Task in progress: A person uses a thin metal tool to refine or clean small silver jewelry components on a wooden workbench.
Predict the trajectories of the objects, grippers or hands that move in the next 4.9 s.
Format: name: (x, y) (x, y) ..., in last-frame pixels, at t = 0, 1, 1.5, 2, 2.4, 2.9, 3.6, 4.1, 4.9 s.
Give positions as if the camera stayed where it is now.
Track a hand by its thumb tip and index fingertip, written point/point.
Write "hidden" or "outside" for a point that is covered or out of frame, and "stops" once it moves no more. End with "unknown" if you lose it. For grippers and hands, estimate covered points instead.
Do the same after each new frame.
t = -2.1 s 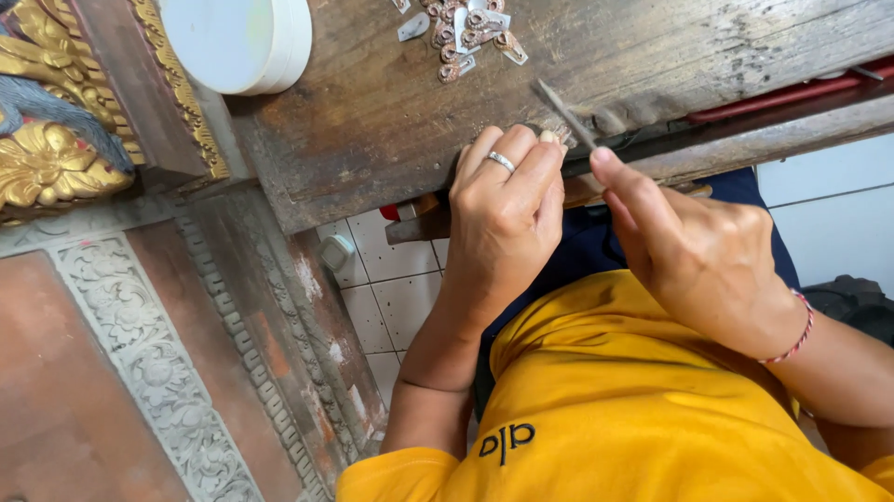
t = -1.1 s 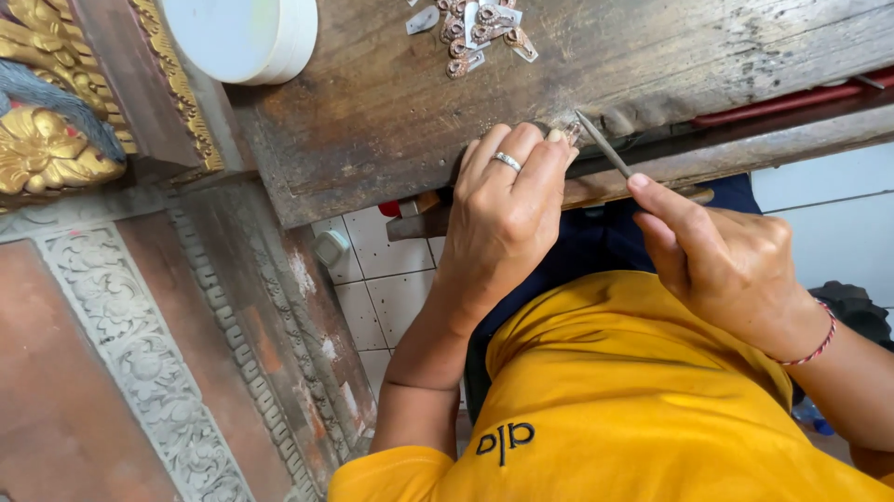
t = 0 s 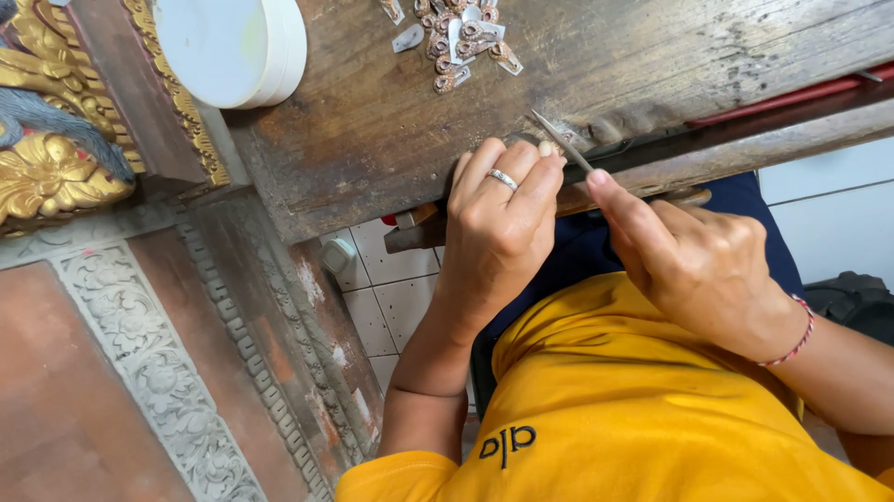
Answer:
thin metal needle file with wooden handle: (590, 170) (616, 196) (597, 178) (591, 172) (584, 159) (602, 194) (593, 166) (611, 203) (592, 163)
right hand: (624, 211)/(600, 177) (639, 236)/(627, 197) (623, 212)/(604, 182) (620, 213)/(598, 180) (613, 204)/(600, 163) (626, 232)/(606, 195) (618, 209)/(605, 171) (633, 247)/(616, 206) (615, 214)/(599, 174)

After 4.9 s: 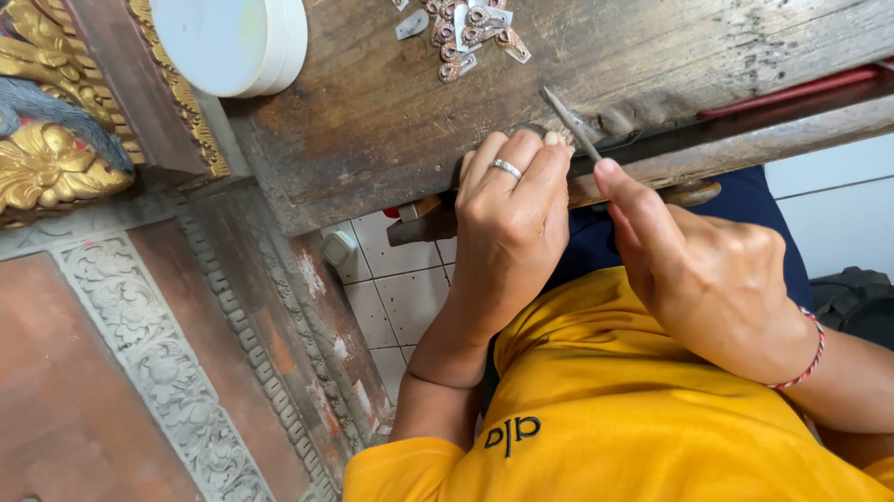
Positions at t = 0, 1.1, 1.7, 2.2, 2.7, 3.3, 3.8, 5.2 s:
thin metal needle file with wooden handle: (599, 160) outside outside outside (694, 34) (674, 75) (665, 85) (628, 171)
small silver jewelry component: (567, 138) outside outside outside outside outside outside (553, 137)
left hand: (556, 151)/(559, 176) outside outside outside outside outside outside (550, 147)/(544, 138)
right hand: (622, 211)/(607, 171) outside outside/(873, 77) (789, 54)/outside (704, 100)/(708, 39) (703, 141)/(699, 80) (699, 145)/(692, 90) (654, 215)/(639, 179)

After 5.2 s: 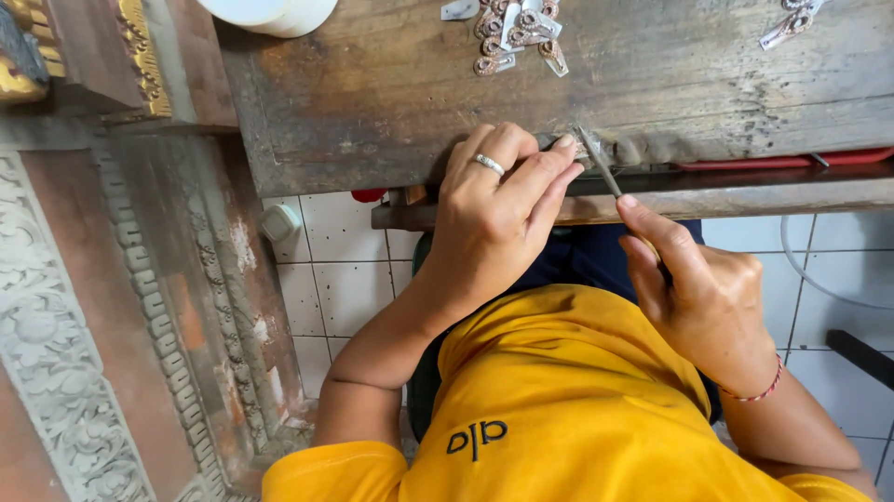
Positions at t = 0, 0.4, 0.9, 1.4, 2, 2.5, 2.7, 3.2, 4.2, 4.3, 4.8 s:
thin metal needle file with wooden handle: (620, 197) (632, 212) (612, 165) (623, 219) (617, 196) (615, 166) (605, 212) (817, 37) outside outside (639, 178)
small silver jewelry component: (580, 146) (585, 150) (583, 149) (584, 150) (581, 150) (584, 147) (580, 144) (533, 40) stops
small silver jewelry component: outside outside outside outside outside outside outside outside outside (695, 70) (570, 163)
left hand: (572, 156)/(571, 146) (572, 154)/(570, 168) (566, 152)/(568, 175) (567, 148)/(563, 178) (559, 149)/(557, 188) (566, 149)/(561, 190) (560, 149)/(557, 192) (552, 78)/(555, 64) outside (685, 41)/(714, 30) (565, 165)/(563, 155)
right hand: (634, 242)/(630, 206) (649, 258)/(643, 222) (627, 220)/(619, 181) (639, 261)/(632, 227) (632, 239)/(627, 205) (622, 222)/(620, 181) (619, 256)/(614, 217) (792, 120)/(836, 59) outside outside (648, 224)/(655, 184)

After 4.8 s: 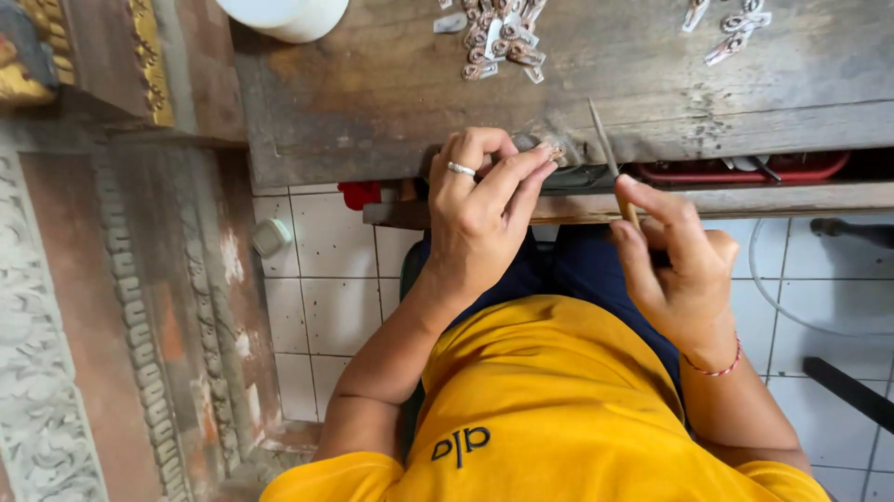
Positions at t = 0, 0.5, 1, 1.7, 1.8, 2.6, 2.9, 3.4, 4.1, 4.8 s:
thin metal needle file with wooden handle: (617, 179) (585, 187) (588, 185) (579, 186) (583, 200) (582, 198) (597, 164) (574, 158) (578, 205) (567, 153)
small silver jewelry component: (555, 155) (536, 153) hidden hidden hidden (547, 146) (544, 147) (547, 141) hidden hidden
left hand: (550, 158)/(549, 149) (534, 151)/(530, 160) (520, 155)/(520, 181) (520, 157)/(523, 177) (522, 161)/(527, 177) (524, 158)/(527, 177) (525, 153)/(522, 175) (521, 152)/(519, 177) (527, 160)/(526, 185) (547, 165)/(544, 183)
right hand: (626, 221)/(632, 184) (603, 222)/(599, 193) (599, 220)/(597, 192) (590, 225)/(586, 194) (591, 232)/(590, 202) (594, 231)/(589, 202) (603, 207)/(606, 173) (590, 203)/(585, 170) (589, 245)/(585, 215) (579, 190)/(581, 156)

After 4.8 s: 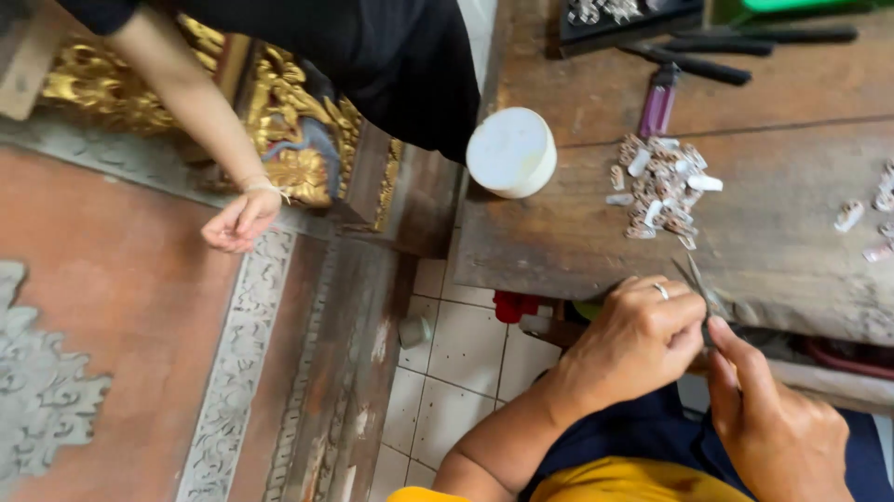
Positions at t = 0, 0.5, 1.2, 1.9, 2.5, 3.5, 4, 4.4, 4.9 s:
thin metal needle file with wooden handle: (711, 317) (715, 322) (736, 352) (743, 356) (722, 358) (724, 366) (722, 365) (711, 340) (739, 319)
left hand: (682, 319)/(677, 332) (681, 316)/(669, 329) (667, 304)/(657, 323) stops
right hand: (723, 353)/(727, 322) (727, 360)/(725, 328) (743, 391)/(748, 364) (745, 394)/(752, 367) (731, 394)/(733, 366) (731, 401)/(732, 373) (728, 404)/(727, 371) (720, 383)/(717, 348) (744, 364)/(745, 327)

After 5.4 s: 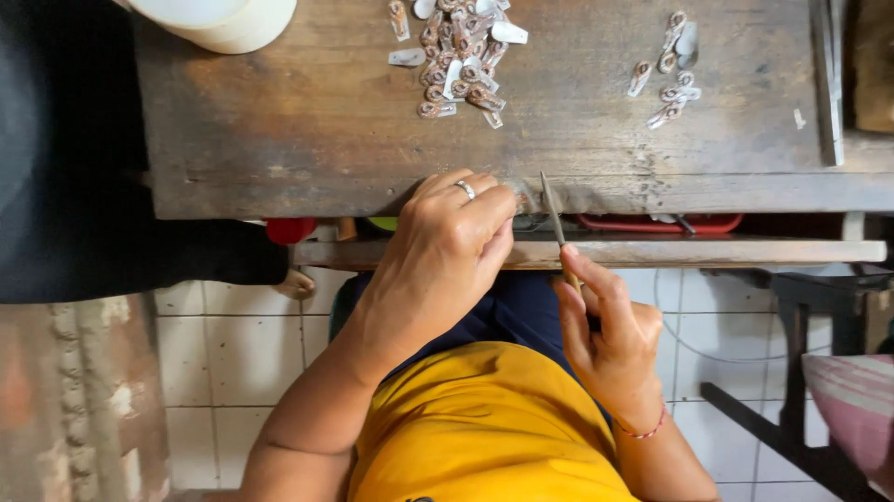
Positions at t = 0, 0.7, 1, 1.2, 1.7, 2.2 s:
thin metal needle file with wooden handle: (563, 244) (531, 235) (532, 246) (533, 238) (562, 241) (549, 261)
right hand: (571, 288)/(574, 255) (541, 275)/(536, 245) (538, 284)/(537, 254) (543, 279)/(540, 248) (572, 284)/(573, 251) (557, 296)/(556, 266)

